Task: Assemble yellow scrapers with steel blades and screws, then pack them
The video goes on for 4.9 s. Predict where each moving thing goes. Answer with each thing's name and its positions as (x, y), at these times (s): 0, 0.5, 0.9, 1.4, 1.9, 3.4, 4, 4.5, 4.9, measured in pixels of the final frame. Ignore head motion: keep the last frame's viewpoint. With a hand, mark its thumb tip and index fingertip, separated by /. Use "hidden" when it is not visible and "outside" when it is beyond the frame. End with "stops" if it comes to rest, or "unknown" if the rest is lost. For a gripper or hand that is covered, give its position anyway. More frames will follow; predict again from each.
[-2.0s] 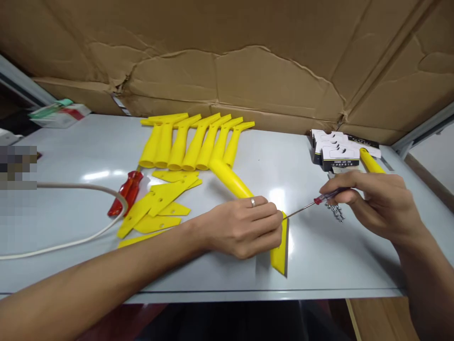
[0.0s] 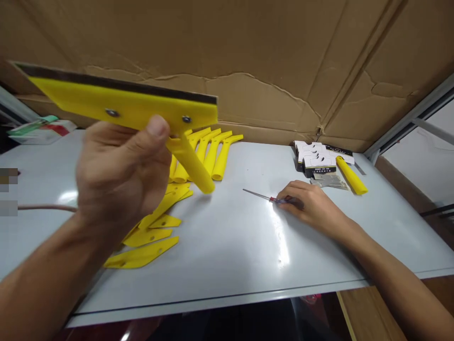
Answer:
assembled yellow scraper: (170, 137) (206, 145) (215, 140) (224, 139) (223, 139) (236, 154) (236, 156) (240, 156) (244, 161)
black and white card sleeve: (319, 159) (320, 161) (334, 147) (305, 168) (304, 163) (300, 172) (306, 162) (297, 166) (302, 165)
left hand: (173, 116)/(164, 116) (196, 133)/(191, 138) (197, 135)/(205, 137) (208, 137)/(215, 142) (200, 136)/(210, 141) (217, 148)/(226, 156) (223, 153)/(230, 160) (226, 155)/(234, 162) (233, 163)/(241, 167)
right hand: (283, 203)/(279, 203) (328, 166)/(322, 160) (335, 155)/(337, 154) (314, 160)/(311, 178) (310, 172)/(309, 171) (307, 176)/(303, 190) (308, 172)/(309, 175) (313, 168)/(316, 153) (308, 176)/(322, 144)

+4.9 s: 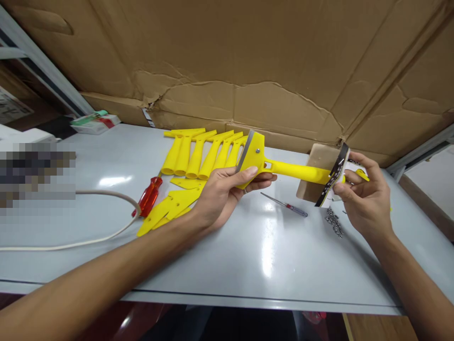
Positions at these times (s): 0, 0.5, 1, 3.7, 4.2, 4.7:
assembled yellow scraper: (271, 167) hidden hidden (368, 185) (375, 183) (384, 181)
black and white card sleeve: (327, 175) (308, 193) (301, 195) (352, 164) stops
left hand: (261, 168)/(267, 172) (285, 202)/(288, 206) (291, 224)/(291, 171) (284, 175)/(288, 168) (322, 180)/(323, 166) (321, 180)/(315, 167)
right hand: (330, 187)/(347, 156) (307, 208)/(312, 205) (304, 215)/(310, 219) (360, 164)/(356, 165) (340, 173)/(340, 164) (358, 197)/(351, 190)

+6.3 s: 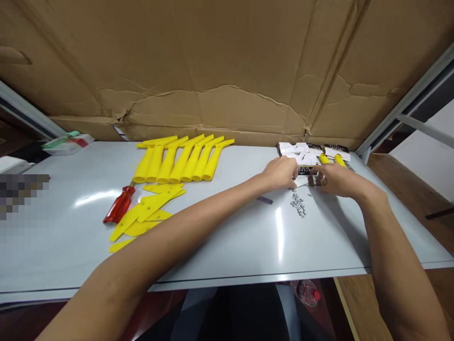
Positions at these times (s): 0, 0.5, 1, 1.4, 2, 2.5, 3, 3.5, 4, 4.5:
yellow scraper handle: (155, 159) (155, 159) (155, 159) (155, 159) (155, 159) (155, 159) (155, 159) (155, 159) (158, 165) (136, 132)
left hand: (292, 187)/(295, 180) (290, 185)/(294, 184) (291, 185)/(298, 184) (289, 183)/(297, 185) (287, 183)/(298, 182) (287, 178)/(293, 174) (159, 154)/(143, 155) (149, 158)/(147, 154) (165, 155)/(159, 155) (143, 136)/(143, 136)
right hand: (325, 187)/(312, 178) (322, 188)/(313, 182) (316, 188)/(311, 183) (320, 188)/(312, 181) (320, 186)/(312, 183) (314, 182)/(313, 174) (301, 167)/(301, 166) (298, 169)/(298, 169) (287, 177)/(287, 179) (277, 182)/(275, 185)

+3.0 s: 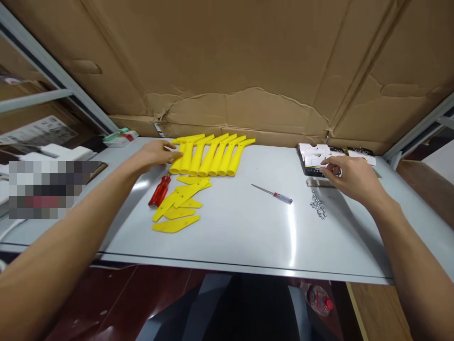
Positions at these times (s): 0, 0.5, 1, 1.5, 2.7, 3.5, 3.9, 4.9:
small clear-handled screwdriver: (275, 194) (275, 194) (275, 194) (275, 194) (285, 189) (286, 191) (286, 191) (344, 156)
yellow scraper handle: (187, 155) (187, 155) (189, 159) (176, 129) (243, 206) stops
left hand: (190, 150)/(177, 150) (181, 152)/(179, 149) (194, 150)/(189, 151) (181, 133)/(180, 132) (211, 165)/(217, 157) (193, 157)/(191, 152) (197, 191)/(194, 187) (210, 183)/(208, 184)
right hand: (323, 168)/(322, 167) (320, 170)/(318, 170) (307, 177)/(306, 179) (298, 180)/(295, 184) (291, 193)/(285, 191) (290, 195)/(285, 192) (290, 194)/(285, 191) (347, 143)/(340, 141)

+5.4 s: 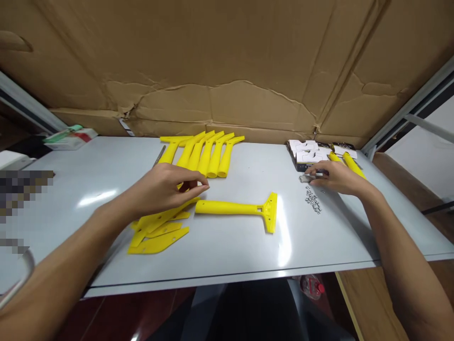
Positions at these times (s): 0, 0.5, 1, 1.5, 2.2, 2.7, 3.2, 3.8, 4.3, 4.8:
yellow scraper handle: (240, 209) (240, 209) (240, 209) (241, 210) (243, 211) (247, 209) (242, 191) (234, 182) (242, 190) (244, 193)
steel blade: (314, 178) (314, 178) (312, 179) (309, 179) (287, 167) (302, 174) (306, 182) (284, 181) (275, 192) (275, 190)
left hand: (205, 187)/(205, 191) (211, 185)/(211, 187) (209, 186)/(210, 188) (232, 215)/(241, 207) (237, 213)/(247, 202) (236, 212)/(246, 199) (227, 198)/(235, 187) (224, 189)/(230, 178) (229, 194)/(236, 189) (228, 196)/(238, 194)
right hand: (310, 182)/(306, 176) (316, 167)/(310, 159) (309, 172)/(303, 169) (311, 175)/(311, 177) (301, 167)/(302, 166) (308, 159)/(305, 168) (298, 164)/(301, 178) (291, 186)/(291, 180) (273, 197)/(283, 191) (271, 194)/(277, 197)

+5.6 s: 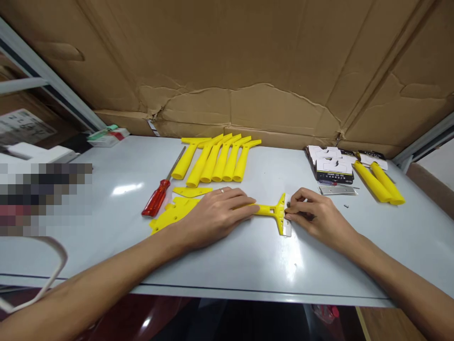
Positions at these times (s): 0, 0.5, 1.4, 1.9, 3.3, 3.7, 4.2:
steel blade: (287, 217) (287, 215) (293, 215) (296, 214) (292, 208) (283, 223) (294, 218)
yellow clamp plate: hidden (183, 213) (202, 176) (236, 228) (229, 241) stops
right hand: (287, 214)/(286, 218) (290, 216)/(286, 219) (300, 209)/(295, 187) (295, 235)/(286, 186) (291, 230)/(284, 209) (291, 212)/(285, 211) (287, 213)/(285, 199)

